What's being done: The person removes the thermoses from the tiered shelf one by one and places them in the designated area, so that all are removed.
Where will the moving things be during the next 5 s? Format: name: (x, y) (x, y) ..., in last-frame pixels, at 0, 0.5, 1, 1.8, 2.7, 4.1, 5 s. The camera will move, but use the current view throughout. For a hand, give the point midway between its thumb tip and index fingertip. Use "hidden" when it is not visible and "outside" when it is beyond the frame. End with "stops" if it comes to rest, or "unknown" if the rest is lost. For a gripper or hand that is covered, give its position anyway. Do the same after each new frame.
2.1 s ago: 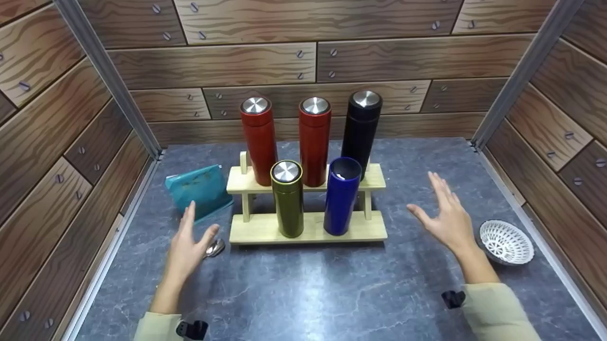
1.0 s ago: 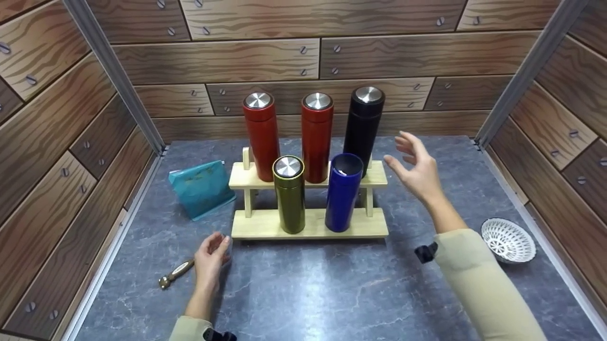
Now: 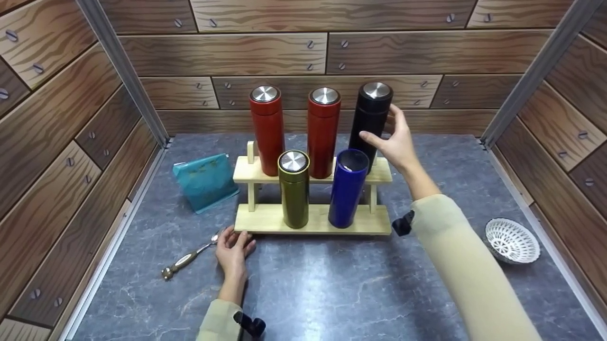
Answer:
black thermos: (369, 124) (370, 125) (385, 127) (417, 129) (420, 150) (406, 171) (412, 171)
right hand: (380, 125) (378, 124) (393, 123) (426, 125) (433, 148) (419, 170) (432, 179)

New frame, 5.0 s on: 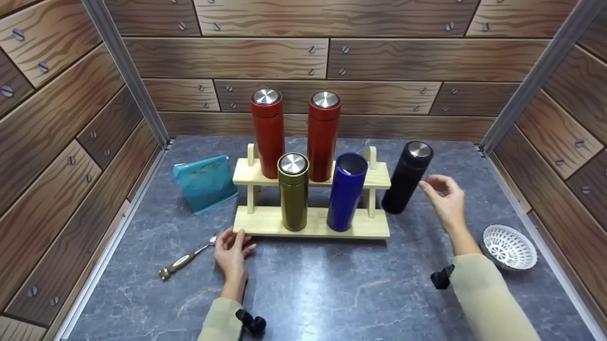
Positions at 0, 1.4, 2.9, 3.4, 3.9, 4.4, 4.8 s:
red thermos: (322, 137) (322, 137) (322, 137) (336, 136) (353, 135) (371, 140) (387, 149)
right hand: (430, 184) (384, 142) (332, 121) (346, 119) (365, 120) (383, 125) (400, 131)

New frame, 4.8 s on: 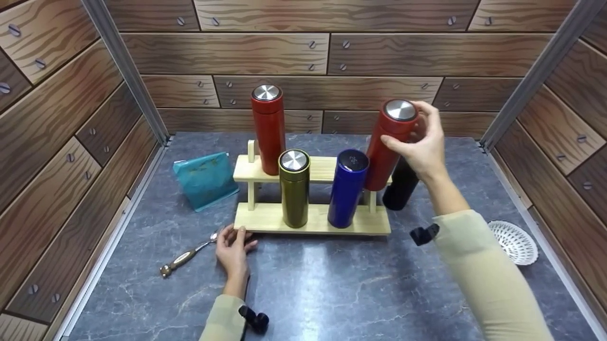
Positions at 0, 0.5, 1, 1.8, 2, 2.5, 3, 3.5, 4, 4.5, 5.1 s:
red thermos: (389, 145) (407, 154) (428, 168) (452, 177) (449, 177) (444, 175) (438, 179) stops
right hand: (402, 127) (425, 139) (449, 152) (472, 161) (470, 161) (462, 161) (455, 164) (455, 167) (466, 172) (470, 176) (450, 171)

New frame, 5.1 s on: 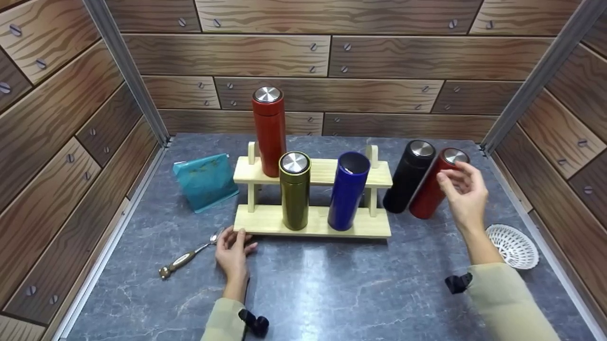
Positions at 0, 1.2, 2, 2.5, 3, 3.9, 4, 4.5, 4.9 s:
red thermos: (269, 132) (269, 132) (269, 132) (269, 132) (269, 132) (270, 133) (271, 134) (282, 131) (298, 123)
right hand: (451, 175) (386, 143) (334, 132) (308, 121) (295, 115) (278, 114) (280, 115) (291, 114) (313, 102)

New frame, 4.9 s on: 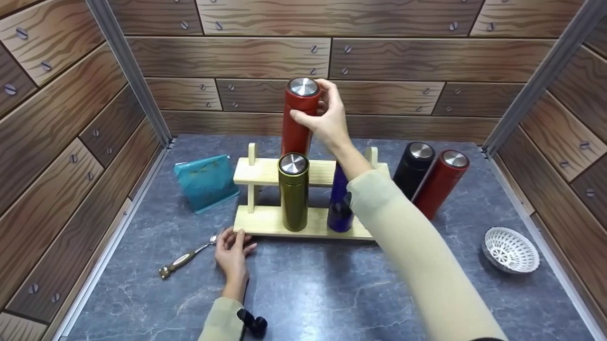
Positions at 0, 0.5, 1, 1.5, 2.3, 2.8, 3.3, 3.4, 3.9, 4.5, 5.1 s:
red thermos: (298, 125) (323, 124) (357, 125) (381, 141) (419, 160) (447, 182) (469, 195) (473, 196) (473, 197) (470, 192) (469, 195)
right hand: (312, 104) (335, 101) (368, 104) (396, 116) (438, 138) (470, 160) (492, 175) (495, 175) (499, 177) (491, 174) (490, 179)

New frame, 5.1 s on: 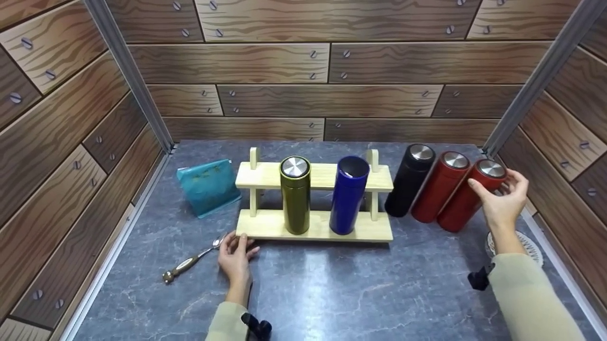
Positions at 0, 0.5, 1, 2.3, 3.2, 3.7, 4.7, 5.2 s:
blue thermos: (348, 195) (348, 195) (348, 195) (348, 195) (348, 195) (347, 195) (376, 203) (403, 204)
right hand: (491, 179) (493, 186) (496, 199) (410, 191) (364, 184) (359, 184) (390, 190) (418, 193)

